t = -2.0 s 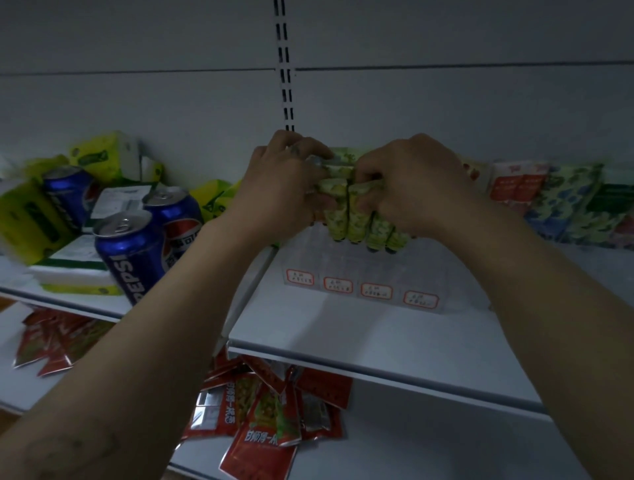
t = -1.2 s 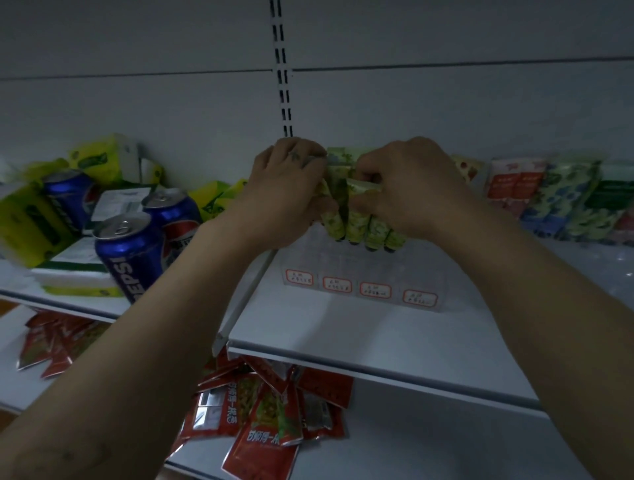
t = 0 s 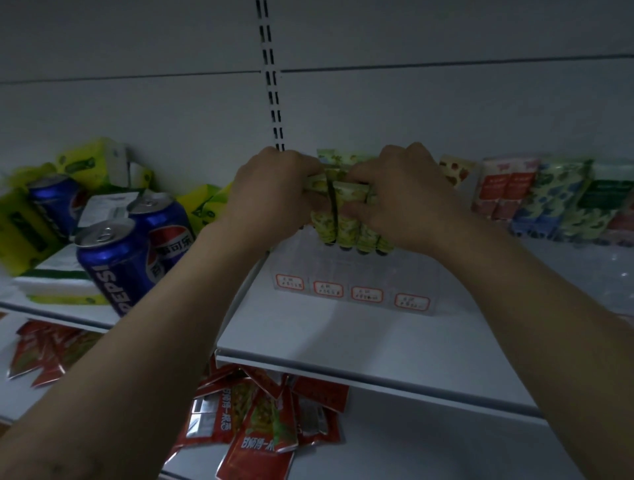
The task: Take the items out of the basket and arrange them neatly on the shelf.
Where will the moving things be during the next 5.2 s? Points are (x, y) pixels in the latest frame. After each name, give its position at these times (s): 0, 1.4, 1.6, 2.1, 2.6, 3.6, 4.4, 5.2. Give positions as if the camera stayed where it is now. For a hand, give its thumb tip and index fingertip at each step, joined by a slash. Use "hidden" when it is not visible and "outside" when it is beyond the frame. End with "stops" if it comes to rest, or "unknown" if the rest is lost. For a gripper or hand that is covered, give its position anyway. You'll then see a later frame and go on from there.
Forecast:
left hand: (326, 193)/(323, 184) (316, 192)/(329, 180) (320, 194)/(334, 187) (320, 197)/(331, 187) (327, 199)/(317, 185) (318, 199)/(330, 184) (315, 255)/(306, 183) outside
right hand: (339, 193)/(340, 185) (340, 195)/(341, 179) (338, 196)/(339, 181) (342, 203)/(347, 190) (341, 194)/(345, 182) (339, 188)/(343, 182) (353, 244)/(376, 153) outside

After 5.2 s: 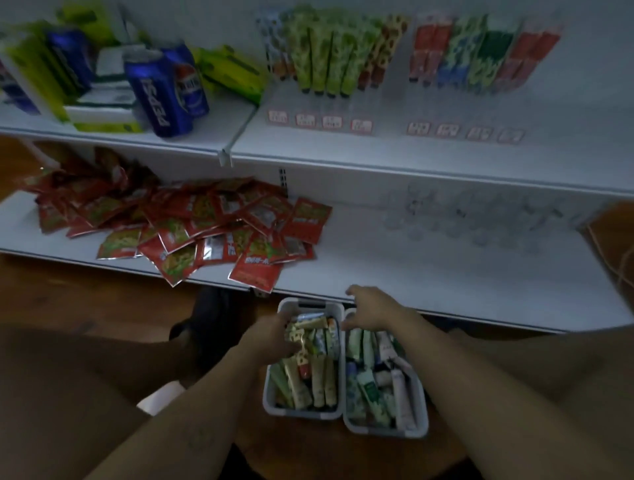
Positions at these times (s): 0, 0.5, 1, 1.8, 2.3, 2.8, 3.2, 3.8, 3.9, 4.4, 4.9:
light blue and orange hand cream tube: hidden hidden hidden (316, 327) (312, 266) (281, 130) (258, 49) (258, 41) (259, 48) (266, 50) (271, 55)
light blue and orange hand cream tube: hidden hidden hidden (322, 343) (342, 269) (320, 146) (314, 65) (274, 36) (275, 43) (284, 51) (285, 55)
left hand: (302, 345)/(293, 317) (319, 364)/(310, 346) (313, 329)/(308, 311) (306, 331)/(302, 321) (319, 272)/(317, 267) (296, 130)/(283, 132) (269, 41)/(260, 42) (260, 41)/(251, 32) (262, 48)/(251, 42) (267, 51)/(263, 32) (265, 50)/(262, 45)
right hand: (337, 328)/(346, 289) (319, 354)/(318, 350) (316, 346)/(328, 330) (325, 348)/(318, 343) (340, 257)/(338, 271) (305, 138)/(309, 136) (309, 60)/(311, 59) (265, 24)/(270, 21) (271, 30)/(268, 22) (281, 39)/(280, 27) (282, 42)/(280, 28)

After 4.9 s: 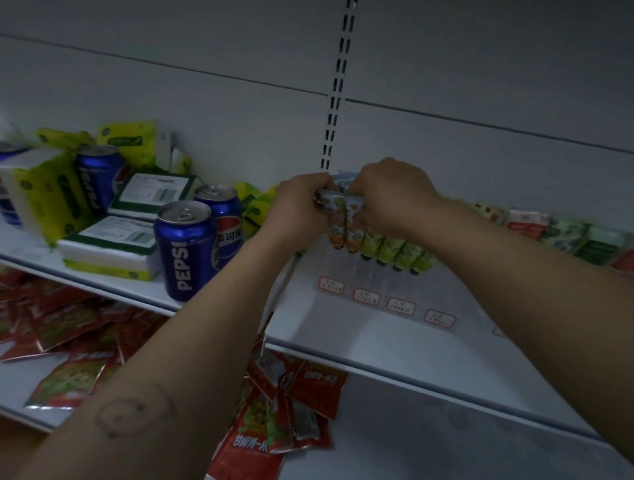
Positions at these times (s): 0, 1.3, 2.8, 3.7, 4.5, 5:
light blue and orange hand cream tube: (336, 219) (337, 217) hidden (353, 237) (330, 217) (330, 217)
left hand: (330, 213)/(328, 208) (332, 215)/(345, 199) (362, 210)/(368, 195) (340, 201)/(353, 199) (371, 335)/(371, 279) outside/(313, 478)
right hand: (354, 211)/(352, 194) (363, 211)/(376, 203) (393, 194)/(391, 192) (378, 196)/(376, 195) (395, 336)/(422, 269) outside

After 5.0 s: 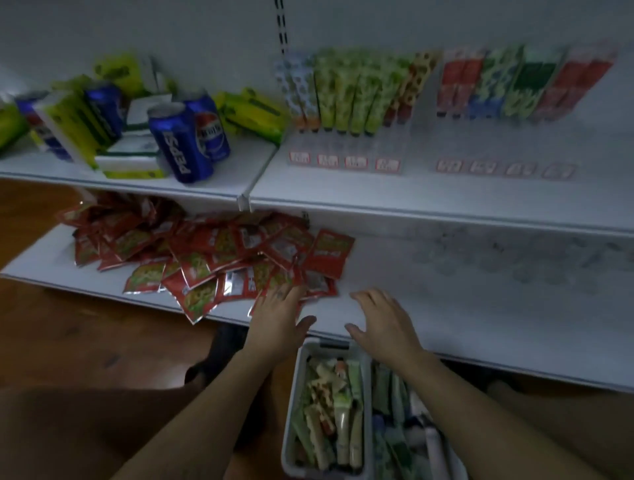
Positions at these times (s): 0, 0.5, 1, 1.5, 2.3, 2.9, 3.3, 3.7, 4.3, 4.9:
cream and red strawberry hand cream tube: (319, 396) (319, 396) (319, 396) (321, 378) (280, 349) (282, 329) (298, 252) (317, 153) (405, 51) (403, 82)
cream and red strawberry hand cream tube: hidden hidden hidden hidden hidden (323, 334) (328, 255) (350, 169) (442, 83) (404, 99)
left hand: (314, 318)/(306, 291) (320, 416)/(320, 381) (307, 415)/(317, 396) (307, 398)/(308, 395) (291, 357)/(286, 361) (290, 320)/(290, 324) (309, 244)/(307, 246) (334, 135)/(318, 152) (426, 40)/(409, 34) (421, 70)/(419, 50)
right hand: (343, 321)/(350, 290) (348, 404)/(346, 362) (362, 414)/(349, 391) (347, 396)/(329, 365) (324, 404)/(324, 410) (318, 328)/(318, 328) (321, 246)/(320, 253) (335, 148)/(339, 156) (448, 48)/(457, 63) (436, 76)/(431, 82)

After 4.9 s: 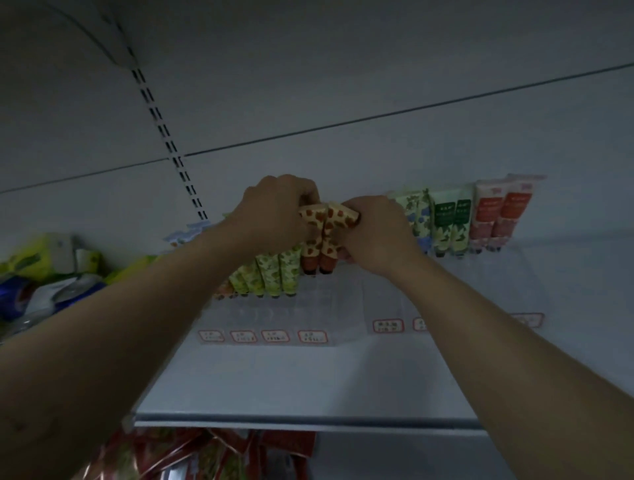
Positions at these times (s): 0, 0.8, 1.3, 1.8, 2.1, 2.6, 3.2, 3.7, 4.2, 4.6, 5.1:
left hand: (323, 230)/(315, 212) (309, 222)/(308, 217) (293, 217)/(303, 218) (291, 216)/(299, 219) (303, 225)/(300, 224) (266, 301)/(256, 216) outside outside outside outside outside
right hand: (344, 230)/(342, 235) (329, 235)/(317, 216) (322, 239)/(319, 218) (323, 246)/(323, 235) (320, 250)/(319, 226) (295, 286)/(298, 193) outside/(288, 471) outside outside outside outside

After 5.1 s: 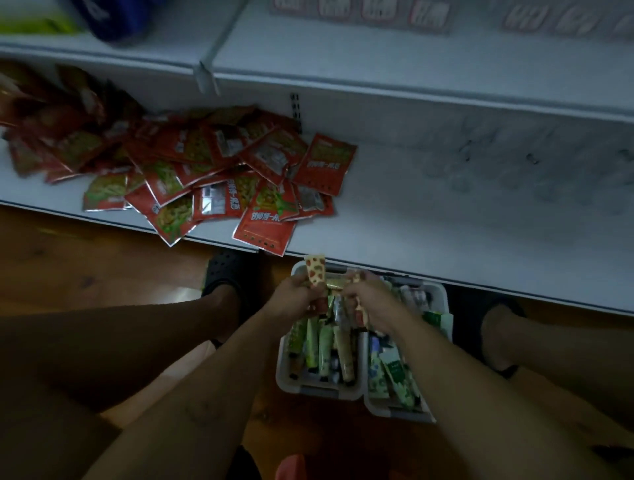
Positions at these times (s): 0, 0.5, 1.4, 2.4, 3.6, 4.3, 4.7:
cream and red strawberry hand cream tube: (317, 281) (368, 209) outside outside outside outside outside
cream and red strawberry hand cream tube: (358, 301) (417, 226) outside outside outside outside outside
left hand: (325, 291)/(326, 282) (374, 212)/(377, 204) outside outside outside outside outside
right hand: (344, 295)/(342, 280) (411, 199)/(388, 203) outside outside outside outside outside

